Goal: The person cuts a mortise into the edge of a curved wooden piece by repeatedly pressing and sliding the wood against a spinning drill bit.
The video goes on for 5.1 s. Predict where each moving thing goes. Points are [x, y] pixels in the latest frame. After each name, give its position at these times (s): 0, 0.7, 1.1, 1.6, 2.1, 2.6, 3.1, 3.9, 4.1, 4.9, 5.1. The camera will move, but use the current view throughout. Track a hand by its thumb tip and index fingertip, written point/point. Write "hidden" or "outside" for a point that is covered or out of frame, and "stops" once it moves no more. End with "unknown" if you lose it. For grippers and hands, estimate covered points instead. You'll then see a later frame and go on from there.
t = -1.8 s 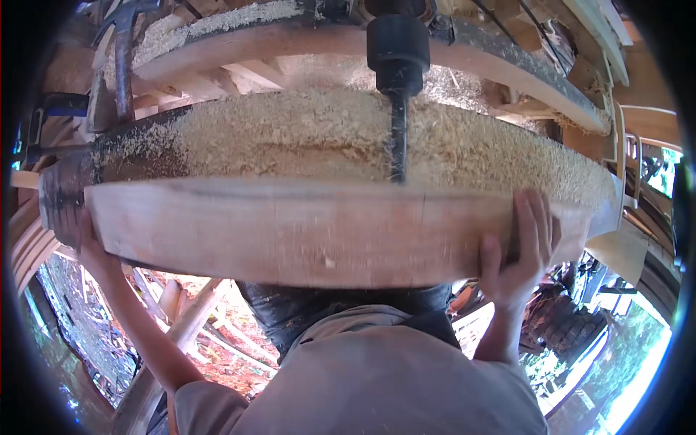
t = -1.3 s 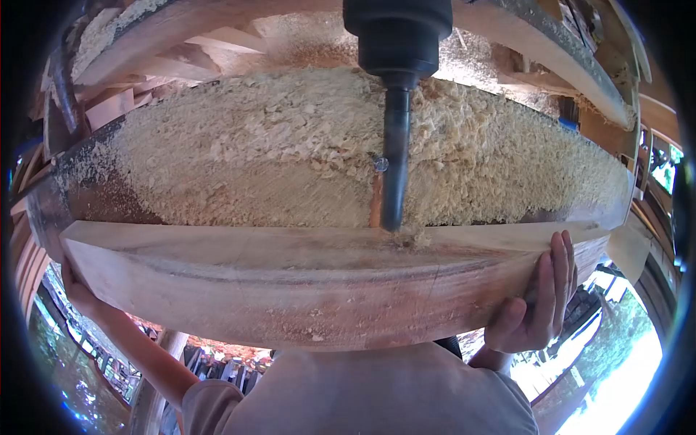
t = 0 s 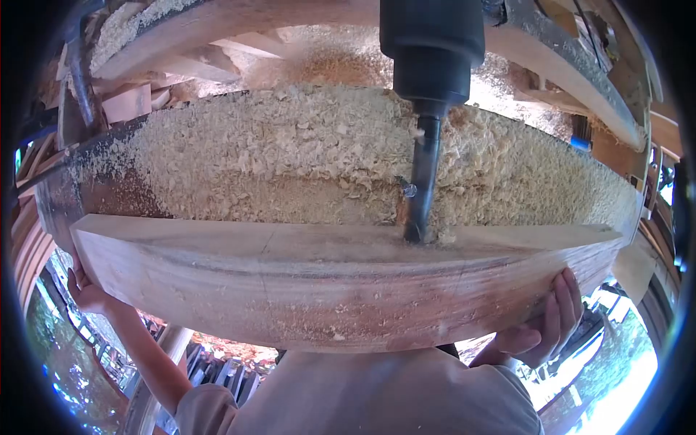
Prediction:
long wooden beam: [346, 286] [333, 252] [330, 235] [308, 251] [347, 309] [348, 308] [352, 295] [373, 277] [364, 278] [356, 257] [353, 251]
left hand: [74, 275]/[74, 243] [69, 249]/[69, 223] [72, 230]/[69, 216] [69, 227]/[72, 223] [90, 254]/[83, 246] [86, 271]/[80, 256] [90, 275]/[82, 265] [99, 289]/[93, 275] [103, 287]/[92, 276] [71, 234]/[67, 219] [66, 221]/[62, 204]
right hand: [540, 339]/[559, 292] [568, 298]/[572, 263] [548, 252]/[584, 209] [526, 285]/[563, 251] [519, 349]/[548, 307] [539, 329]/[555, 288] [560, 315]/[563, 268] [563, 289]/[589, 223] [562, 273]/[588, 209] [557, 277]/[583, 228] [551, 274]/[581, 227]

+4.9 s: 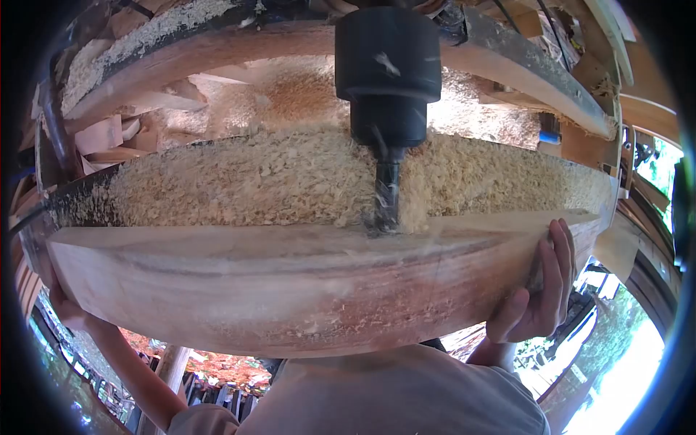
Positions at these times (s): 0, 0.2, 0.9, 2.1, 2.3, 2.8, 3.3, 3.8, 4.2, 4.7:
long wooden beam: [332, 288] [329, 283] [331, 332] [320, 320] [319, 320] [314, 316] [310, 304] [310, 306] [317, 304] [320, 293]
left hand: [59, 278]/[53, 262] [53, 265]/[46, 247] [78, 306]/[72, 291] [72, 313]/[66, 294] [75, 314]/[68, 295] [75, 308]/[66, 287] [74, 307]/[66, 286] [75, 311]/[74, 290] [85, 336]/[80, 308] [76, 318]/[71, 298]
right hand: [526, 286]/[550, 236] [519, 285]/[548, 236] [507, 318]/[535, 274] [524, 333]/[539, 286] [522, 333]/[538, 288] [532, 329]/[540, 288] [540, 315]/[546, 270] [500, 297]/[544, 219] [547, 289]/[556, 227] [550, 288]/[557, 235]

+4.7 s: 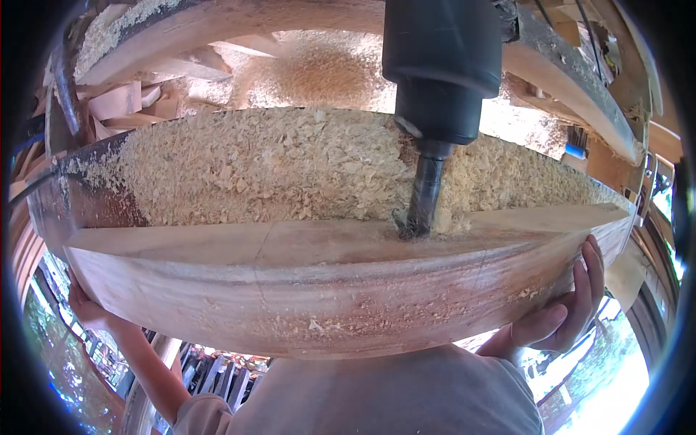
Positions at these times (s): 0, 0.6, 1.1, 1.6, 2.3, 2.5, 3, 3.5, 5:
long wooden beam: [335, 288] [340, 268] [339, 327] [342, 317] [340, 315] [341, 314] [343, 322] [346, 312] [331, 298]
left hand: [75, 286]/[73, 265] [61, 237]/[57, 225] [82, 282]/[80, 267] [84, 274]/[75, 263] [77, 282]/[74, 260] [76, 284]/[73, 261] [101, 284]/[86, 275] [82, 282]/[82, 267] [70, 270]/[70, 241]
right hand: [568, 313]/[582, 259] [534, 296]/[575, 255] [524, 336]/[552, 293] [537, 329]/[562, 282] [543, 356]/[559, 311] [542, 356]/[558, 312] [504, 343]/[560, 292] [518, 319]/[568, 270] [530, 348]/[552, 300]

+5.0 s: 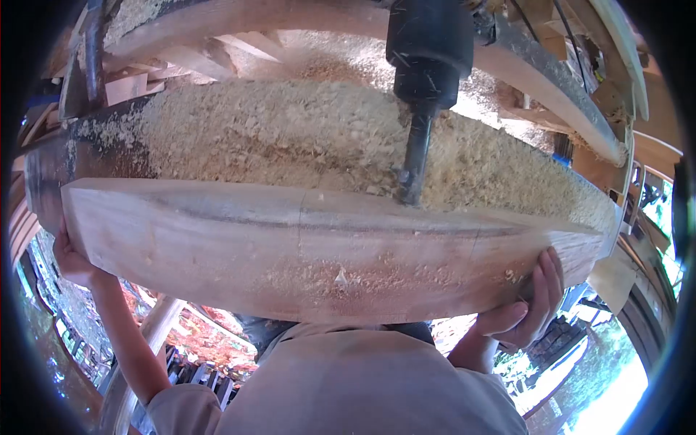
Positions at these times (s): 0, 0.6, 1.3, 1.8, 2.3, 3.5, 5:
long wooden beam: [332, 256] [319, 234] [343, 301] [341, 283] [333, 275] [300, 228] [319, 242]
left hand: [63, 237]/[67, 209] [61, 219]/[61, 204] [83, 257]/[78, 242] [86, 250]/[75, 238] [75, 251]/[74, 237] [66, 237]/[66, 219] [61, 242]/[70, 216]
right hand: [525, 307]/[540, 263] [537, 277]/[551, 236] [502, 308]/[539, 268] [515, 289]/[546, 243] [523, 286]/[551, 238] [550, 253]/[565, 207] [539, 260]/[559, 213]

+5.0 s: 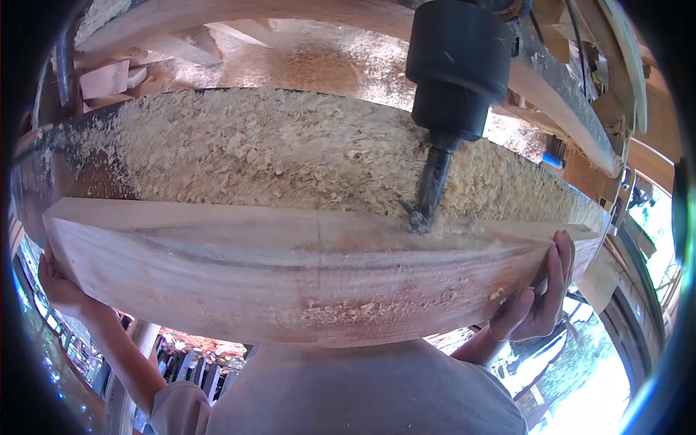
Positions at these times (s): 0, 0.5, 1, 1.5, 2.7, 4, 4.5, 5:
long wooden beam: [318, 276] [335, 265] [335, 322] [337, 303] [315, 288] [339, 321] [353, 306] [341, 305]
left hand: [46, 263]/[52, 232] [40, 207]/[42, 199] [67, 266]/[61, 248] [73, 260]/[55, 243] [52, 262]/[52, 234] [77, 272]/[63, 256] [72, 268]/[59, 252] [78, 272]/[60, 259]
right hand: [534, 290]/[558, 243] [527, 278]/[561, 243] [505, 318]/[534, 293] [525, 310]/[544, 275] [540, 314]/[548, 275] [516, 313]/[543, 285] [526, 306]/[552, 273] [533, 305]/[554, 268]

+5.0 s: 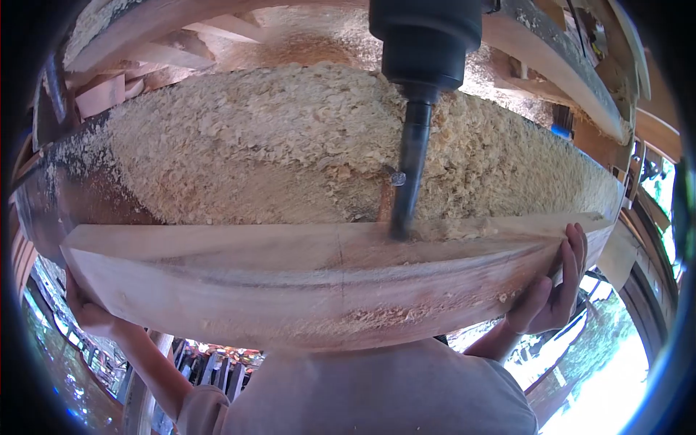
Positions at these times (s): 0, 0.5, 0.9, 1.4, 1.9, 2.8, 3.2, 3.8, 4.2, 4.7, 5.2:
long wooden beam: [332, 286] [318, 284] [323, 289] [330, 273] [327, 245] [335, 332] [330, 293] [305, 289] [301, 288] [308, 313] [304, 294]
left hand: [85, 277]/[68, 266] [70, 277]/[64, 260] [72, 282]/[64, 253] [63, 269]/[58, 236] [70, 238]/[55, 222] [69, 286]/[62, 239] [68, 285]/[63, 238] [69, 281]/[63, 239] [91, 294]/[64, 240] [67, 284]/[61, 243] [60, 269]/[55, 232]
right hand: [551, 279]/[571, 238] [551, 312]/[564, 267] [554, 310]/[564, 271] [556, 304]/[562, 268] [570, 287]/[574, 248] [521, 302]/[560, 268] [534, 290]/[562, 244] [546, 282]/[572, 233] [552, 303]/[567, 258] stops

